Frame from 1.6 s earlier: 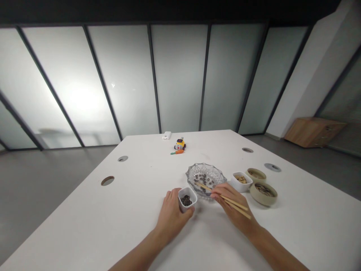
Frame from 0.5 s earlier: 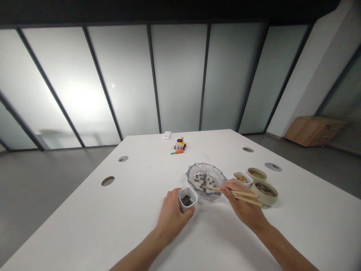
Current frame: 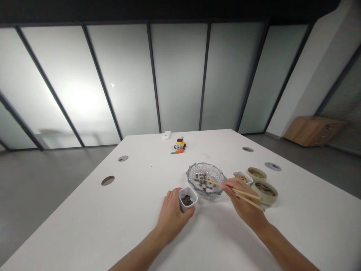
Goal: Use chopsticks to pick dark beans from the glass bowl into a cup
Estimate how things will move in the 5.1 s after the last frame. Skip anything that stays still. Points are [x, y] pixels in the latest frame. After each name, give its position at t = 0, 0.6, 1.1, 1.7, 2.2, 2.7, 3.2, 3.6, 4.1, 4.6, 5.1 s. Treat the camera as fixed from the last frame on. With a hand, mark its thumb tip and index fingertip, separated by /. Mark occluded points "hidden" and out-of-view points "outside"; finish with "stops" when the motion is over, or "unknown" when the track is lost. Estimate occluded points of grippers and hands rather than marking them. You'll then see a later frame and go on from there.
pair of wooden chopsticks: [234, 192] [231, 193] [231, 193] [231, 189] [240, 185] [231, 189] [232, 187] [230, 190] [231, 190] [240, 190] [242, 187]
right hand: [224, 186]/[221, 189] [218, 188]/[217, 191] [218, 188]/[216, 191] [221, 186]/[218, 188] [229, 179]/[226, 181] [221, 184]/[218, 187] [222, 184]/[219, 186] [220, 185]/[217, 187] [221, 184]/[218, 186] [229, 183]/[223, 188] [233, 179]/[227, 184]

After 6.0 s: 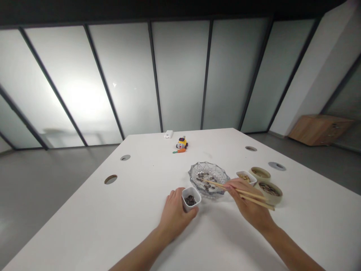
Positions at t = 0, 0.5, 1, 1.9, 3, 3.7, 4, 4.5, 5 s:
pair of wooden chopsticks: [238, 192] [246, 188] [238, 193] [238, 195] [232, 195] [229, 197] [229, 197] [248, 190] [231, 194]
right hand: [227, 186]/[223, 189] [238, 179]/[231, 186] [225, 187]/[224, 192] [224, 189]/[222, 193] [219, 191]/[218, 193] [219, 195]/[215, 196] [219, 194]/[215, 197] [233, 183]/[227, 187] [219, 190]/[215, 190]

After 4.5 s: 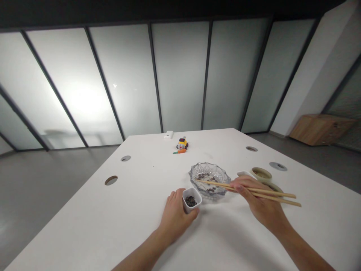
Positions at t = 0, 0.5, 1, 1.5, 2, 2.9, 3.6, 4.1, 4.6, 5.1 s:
pair of wooden chopsticks: [249, 190] [232, 195] [229, 193] [229, 192] [225, 188] [233, 186] [227, 193] [226, 193] [236, 192] [252, 188]
right hand: [234, 184]/[228, 188] [220, 191]/[216, 191] [219, 189]/[216, 191] [218, 188]/[215, 191] [219, 187]/[215, 188] [225, 182]/[222, 184] [218, 188]/[214, 188] [218, 189]/[215, 193] [226, 185]/[222, 188] [242, 178]/[235, 185]

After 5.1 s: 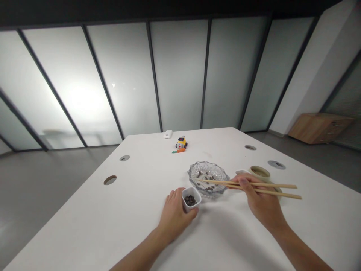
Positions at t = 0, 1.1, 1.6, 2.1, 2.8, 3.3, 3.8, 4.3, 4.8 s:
pair of wooden chopsticks: [250, 187] [236, 193] [237, 195] [251, 190] [236, 188] [239, 187] [238, 188] stops
right hand: [240, 177]/[233, 183] [224, 186]/[223, 190] [223, 188]/[222, 193] [236, 180]/[231, 186] [225, 184]/[224, 187] [230, 181]/[228, 184] [228, 183]/[226, 186] [225, 184]/[223, 187] [225, 185]/[223, 187]

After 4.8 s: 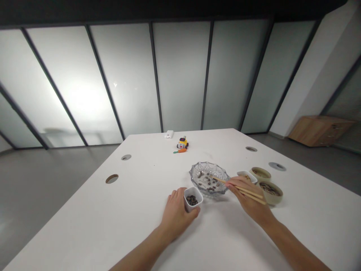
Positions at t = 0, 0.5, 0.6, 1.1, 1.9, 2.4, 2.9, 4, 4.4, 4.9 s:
right hand: [228, 185]/[225, 187] [227, 183]/[224, 186] [228, 184]/[224, 187] [226, 185]/[224, 188] [225, 185]/[223, 188] [225, 185]/[223, 188] [228, 183]/[225, 186] [235, 182]/[228, 187] [235, 181]/[232, 185] [230, 183]/[229, 187]

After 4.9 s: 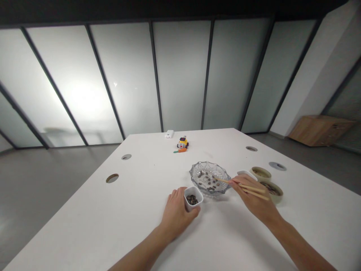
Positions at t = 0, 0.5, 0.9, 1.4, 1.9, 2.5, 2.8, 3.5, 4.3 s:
pair of wooden chopsticks: [241, 187] [237, 186] [223, 178] [229, 184] [225, 185] [226, 189] [229, 188] [226, 188] [239, 180]
right hand: [230, 182]/[230, 186] [227, 182]/[225, 185] [213, 175]/[212, 179] [220, 179]/[217, 181] [216, 181]/[212, 184] [217, 184]/[213, 187] [220, 184]/[215, 186] [217, 186]/[213, 187] [229, 174]/[225, 178]

